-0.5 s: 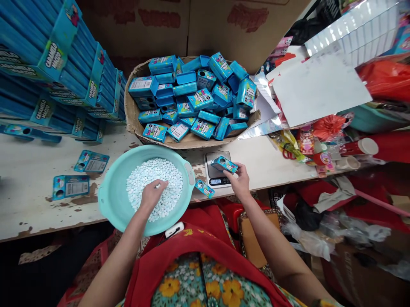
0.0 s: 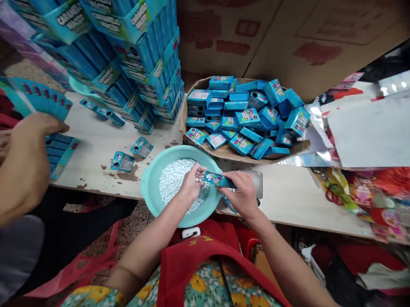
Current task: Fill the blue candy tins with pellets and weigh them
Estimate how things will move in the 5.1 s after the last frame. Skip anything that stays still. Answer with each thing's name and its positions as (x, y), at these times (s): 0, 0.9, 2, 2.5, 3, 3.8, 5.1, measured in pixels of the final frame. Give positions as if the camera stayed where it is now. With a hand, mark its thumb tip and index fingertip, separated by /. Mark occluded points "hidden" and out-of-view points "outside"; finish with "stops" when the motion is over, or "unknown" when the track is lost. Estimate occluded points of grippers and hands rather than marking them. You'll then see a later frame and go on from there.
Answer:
blue candy tin: (217, 180) (153, 142) (152, 147) stops
blue candy tin: (228, 203) (228, 203) (228, 203) (228, 203) (259, 181) (222, 184) (259, 182)
left hand: (200, 161)/(206, 169) (152, 149)/(149, 146) (199, 177)/(195, 181) (203, 180)/(198, 184) (203, 181)/(199, 184) (202, 164)/(210, 169) (198, 168)/(198, 171)
right hand: (220, 184)/(221, 176) (238, 195)/(247, 183) (287, 204)/(286, 201) (281, 206)/(277, 204) (260, 186)/(268, 182) (221, 189)/(223, 179) (271, 196)/(276, 190)

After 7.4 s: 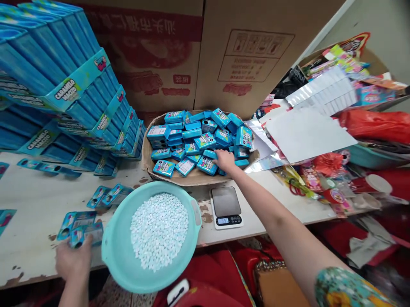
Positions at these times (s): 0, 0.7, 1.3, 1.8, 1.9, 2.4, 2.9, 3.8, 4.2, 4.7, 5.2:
blue candy tin: (211, 154) (203, 215) (254, 235) (263, 229) (249, 233) (214, 244) (193, 235) (178, 228) (174, 232) (176, 227) (176, 230)
left hand: (98, 229)/(80, 224) (177, 200)/(174, 197) (155, 230)/(147, 221) (175, 230)/(161, 226) (182, 229)/(169, 225) (179, 236)/(177, 236) (154, 224)/(157, 230) (149, 214)/(152, 221) (148, 215)/(151, 223) (158, 210)/(160, 215) (157, 215)/(162, 219)
right hand: (211, 156)/(215, 152) (206, 230)/(205, 214) (277, 237)/(249, 220) (282, 237)/(253, 221) (261, 240)/(243, 225) (221, 246)/(215, 231) (190, 253)/(192, 234) (174, 241)/(175, 227) (169, 242)/(170, 229) (173, 237)/(174, 225) (173, 241)/(173, 228)

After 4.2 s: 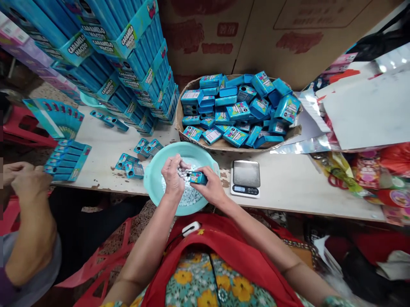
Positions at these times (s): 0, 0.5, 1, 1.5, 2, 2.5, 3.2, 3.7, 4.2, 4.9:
blue candy tin: (197, 177) (199, 175) (199, 176) (202, 170) (198, 173) (192, 179) (196, 176) (196, 175) (194, 175) (252, 167)
left hand: (180, 155)/(182, 163) (188, 154)/(189, 159) (188, 156)/(191, 161) (205, 192)/(205, 184) (186, 181)/(183, 183) (173, 162)/(176, 167) (175, 156)/(179, 164) (175, 155)/(178, 164) (179, 154)/(180, 163) unknown
right hand: (193, 182)/(195, 173) (197, 180)/(198, 172) (196, 183)/(198, 173) (201, 177)/(204, 168) (197, 178)/(200, 170) (191, 185)/(191, 176) (193, 182)/(193, 174) (196, 179)/(196, 170) (193, 181)/(195, 171) (253, 170)/(261, 164)

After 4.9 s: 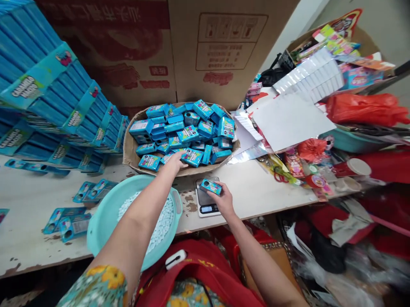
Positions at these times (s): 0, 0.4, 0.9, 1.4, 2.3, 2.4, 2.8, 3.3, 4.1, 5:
blue candy tin: (191, 157) (191, 154) (166, 196) (167, 217) (168, 211) (166, 211) (153, 222) (153, 223) (156, 211) (159, 203)
right hand: (210, 192)/(216, 183) (221, 201)/(225, 191) (186, 212)/(192, 193) (157, 234)/(161, 215) (159, 222)/(166, 208) (157, 222)/(165, 209) (147, 233)/(147, 221) (146, 234)/(146, 220) (152, 221)/(150, 211) (154, 213)/(156, 201)

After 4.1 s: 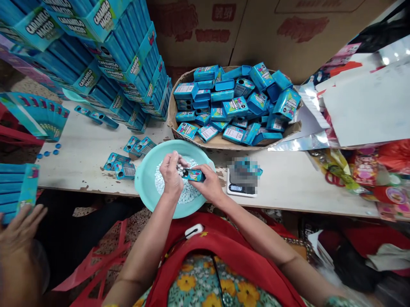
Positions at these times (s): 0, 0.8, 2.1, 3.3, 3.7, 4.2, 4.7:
blue candy tin: (193, 175) (196, 170) (186, 183) (190, 180) (188, 181) (200, 186) (255, 196)
left hand: (177, 154)/(181, 160) (204, 182)/(199, 180) (169, 164)/(170, 172) (177, 158)/(178, 166) (175, 157)/(176, 167) (186, 180)/(180, 179) (181, 181)/(181, 182)
right hand: (192, 182)/(191, 173) (192, 175)/(196, 166) (182, 190)/(183, 180) (187, 185)/(188, 175) (186, 185)/(188, 175) (204, 195)/(208, 181) (261, 201)/(266, 192)

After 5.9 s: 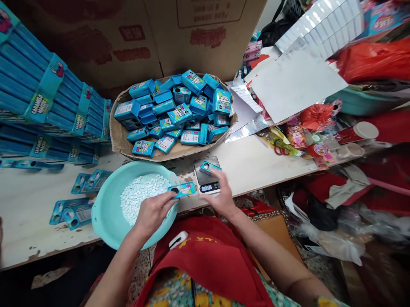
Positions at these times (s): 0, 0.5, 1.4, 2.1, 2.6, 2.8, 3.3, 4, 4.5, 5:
blue candy tin: (183, 190) (192, 209) (239, 203) stops
right hand: (198, 194)/(208, 171) (188, 222)/(191, 205) (234, 208)/(239, 200) (234, 206)/(239, 199) (232, 207)/(237, 200) (230, 207)/(235, 200) (230, 208)/(235, 201) (234, 207)/(238, 200) (233, 206)/(238, 199) (232, 205)/(237, 199)

